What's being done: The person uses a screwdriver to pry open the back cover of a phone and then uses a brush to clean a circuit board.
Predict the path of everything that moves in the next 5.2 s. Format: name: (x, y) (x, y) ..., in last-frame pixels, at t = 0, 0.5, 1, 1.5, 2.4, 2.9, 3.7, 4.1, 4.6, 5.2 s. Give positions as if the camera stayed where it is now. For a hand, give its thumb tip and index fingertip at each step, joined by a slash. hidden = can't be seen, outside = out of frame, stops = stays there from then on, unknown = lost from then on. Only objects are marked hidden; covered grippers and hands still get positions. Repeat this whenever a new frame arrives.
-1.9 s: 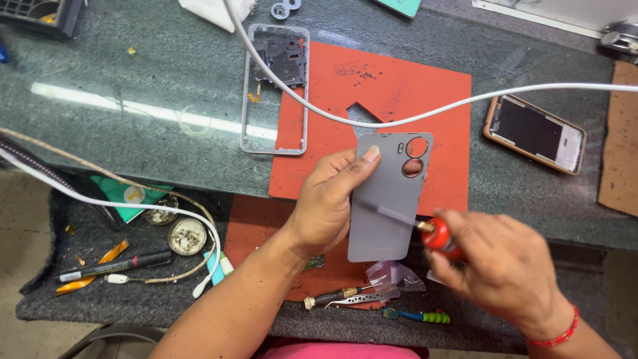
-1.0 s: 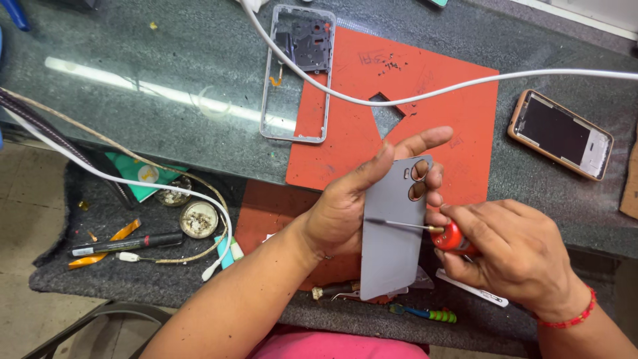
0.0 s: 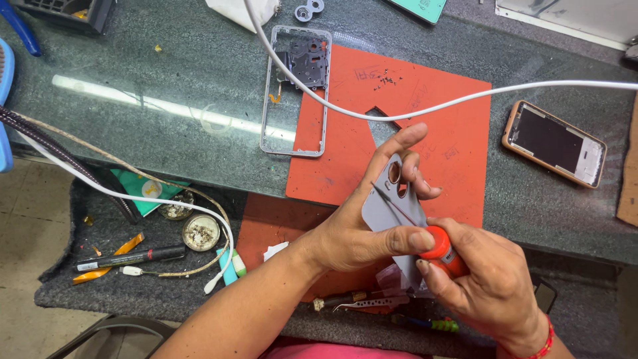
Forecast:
grey phone back cover: (397, 219) (403, 224) (402, 226) (401, 229) (403, 230) (404, 231) (397, 222) (414, 230) (409, 219) (401, 226)
red electric screwdriver tool: (445, 252) (452, 252) (447, 257) (455, 246) (453, 253) (439, 269) (482, 275) (476, 287) (505, 249) (507, 257)
left hand: (426, 247)/(417, 134) (430, 248)/(435, 149) (434, 249)/(441, 154) (437, 249)/(446, 152) (442, 252)/(447, 158) (440, 268)/(451, 157) (379, 160)/(382, 145) (313, 135)/(371, 143) (408, 197)/(413, 196) (406, 205)/(411, 205)
right hand: (420, 261)/(432, 224) (424, 258)/(440, 225) (422, 265)/(434, 234) (430, 250)/(444, 218) (429, 259)/(438, 229) (417, 282)/(423, 248) (502, 279)/(458, 247) (474, 308)/(446, 269) (479, 259)/(492, 221) (485, 268)/(499, 227)

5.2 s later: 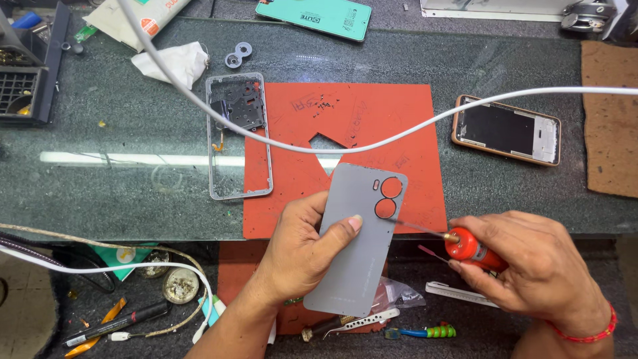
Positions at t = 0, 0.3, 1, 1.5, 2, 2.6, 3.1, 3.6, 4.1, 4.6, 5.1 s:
grey phone back cover: (356, 240) (355, 240) (352, 235) (347, 222) (290, 194) (269, 194) (265, 198) (246, 194) (252, 198) (248, 194) (241, 188)
red electric screwdriver tool: (473, 250) (466, 261) (467, 262) (461, 270) (433, 274) (423, 265) (414, 266) (393, 275) (378, 291) (396, 270) (400, 268)
left hand: (355, 220)/(364, 218) (356, 220)/(365, 218) (349, 214)/(360, 212) (339, 198)/(348, 199) (254, 170)/(308, 151) (231, 175)/(261, 152) (222, 185)/(253, 169) (182, 195)/(229, 167) (174, 198)/(231, 167) (171, 192)/(230, 164) (166, 184)/(229, 165)
right hand: (455, 264)/(459, 221) (452, 276)/(448, 237) (457, 280)/(451, 238) (452, 289)/(440, 244) (419, 288)/(418, 244) (405, 275)/(412, 238) (401, 279)/(403, 241) (374, 284)/(382, 249) (363, 308)/(364, 267) (378, 278)/(383, 244) (382, 275)/(385, 243)

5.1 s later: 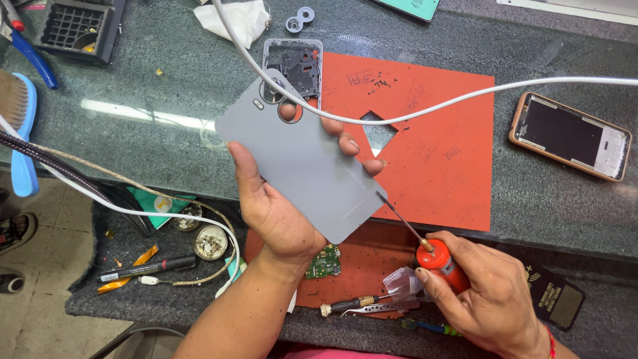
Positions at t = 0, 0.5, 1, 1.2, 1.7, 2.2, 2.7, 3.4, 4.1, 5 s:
grey phone back cover: (301, 158) (296, 155) (295, 154) (296, 154) (296, 155) (312, 170) (317, 170) (429, 242) (417, 233) (364, 274)
red electric screwdriver tool: (443, 264) (442, 265) (441, 266) (443, 265) (428, 278) (408, 283) (410, 284) (564, 233) (590, 230) (590, 230)
left hand: (228, 143)/(293, 132) (220, 146)/(287, 131) (220, 146)/(286, 125) (221, 146)/(287, 132) (220, 145)/(286, 125) (226, 181)/(308, 145) (238, 161)/(307, 130) (413, 205)/(422, 194) (391, 308)/(358, 315) (277, 263)/(333, 168)
right hand: (422, 269)/(429, 237) (425, 272)/(431, 241) (419, 274)/(427, 242) (421, 271)/(429, 240) (408, 290)/(414, 251) (389, 296)/(395, 262) (393, 301)/(401, 260) (508, 237)/(557, 201) (469, 250)/(449, 238) (412, 322)/(414, 315)

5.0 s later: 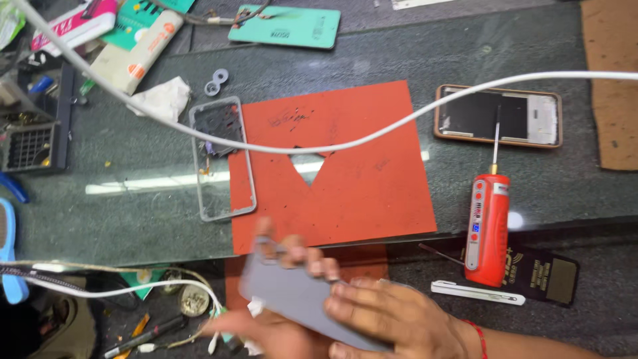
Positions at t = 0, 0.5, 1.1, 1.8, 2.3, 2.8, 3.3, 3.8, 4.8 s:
grey phone back cover: (311, 302) (357, 247) (405, 325) (282, 249) (344, 237) (329, 261) (356, 290) (358, 297) (328, 296)
red electric screwdriver tool: (488, 225) (488, 225) (488, 225) (488, 225) (488, 225) (488, 225) (488, 225) (488, 225) (594, 205)
left hand: (210, 309)/(265, 211) (269, 268)/(260, 242) (278, 281)/(317, 223) (231, 248)/(245, 208) (340, 256)/(334, 243) (313, 264)/(290, 232) (362, 278)/(363, 269) (358, 282)/(362, 275) (330, 267)/(333, 245)
right hand: (380, 341)/(375, 334) (406, 284)/(414, 278) outside/(347, 343) (391, 340)/(401, 290) (399, 250)/(393, 253) (381, 276)/(375, 276) (402, 282)/(405, 282) (399, 289)/(407, 289) (608, 219)/(616, 178)

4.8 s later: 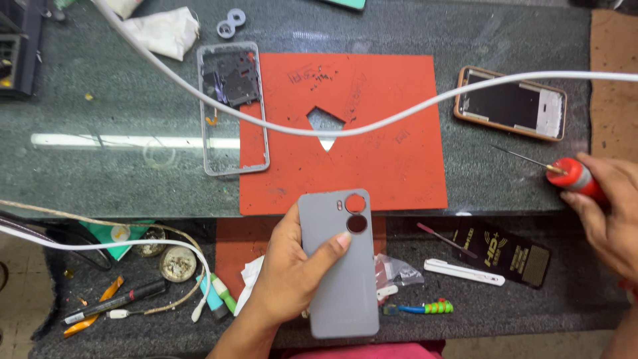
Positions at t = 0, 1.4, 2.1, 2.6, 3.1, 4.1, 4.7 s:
grey phone back cover: (339, 264) (326, 176) stops
red electric screwdriver tool: (578, 179) (462, 154) (462, 177) (464, 182) (464, 183) (471, 174) (468, 183)
left hand: (344, 234)/(342, 212) (336, 147)/(336, 116) (336, 151)/(337, 119) (338, 152)/(339, 129) (337, 150)/(338, 118) stops
right hand: (574, 195)/(586, 159) (455, 165)/(456, 127) (457, 189)/(451, 148) (459, 194)/(455, 153) (458, 196)/(454, 155) (462, 184)/(461, 146) (460, 196)/(456, 154)

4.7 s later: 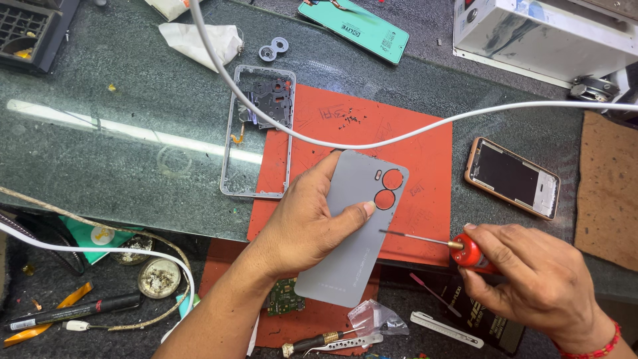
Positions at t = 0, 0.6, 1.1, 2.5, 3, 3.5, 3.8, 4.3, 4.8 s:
grey phone back cover: (351, 228) (354, 232) (355, 234) (359, 245) (335, 279) (330, 284) stops
red electric screwdriver tool: (475, 254) (478, 247) (484, 241) (478, 237) (508, 253) (509, 259) (503, 264) (501, 271) (501, 273)
left hand: (369, 205)/(371, 171) (375, 212)/(375, 177) (372, 218)/(367, 193) (383, 236)/(384, 203) (390, 284)/(372, 259) (381, 295)/(372, 272) (380, 297)/(375, 275) (379, 296)/(372, 277) (379, 296)/(370, 279)
right hand: (464, 264)/(468, 224) (465, 255)/(474, 217) (468, 246)/(481, 211) (459, 241)/(477, 208) (501, 267)/(498, 223) (502, 269)/(502, 229) (497, 278)/(492, 234) (497, 288)/(487, 240) (498, 290)/(487, 244)

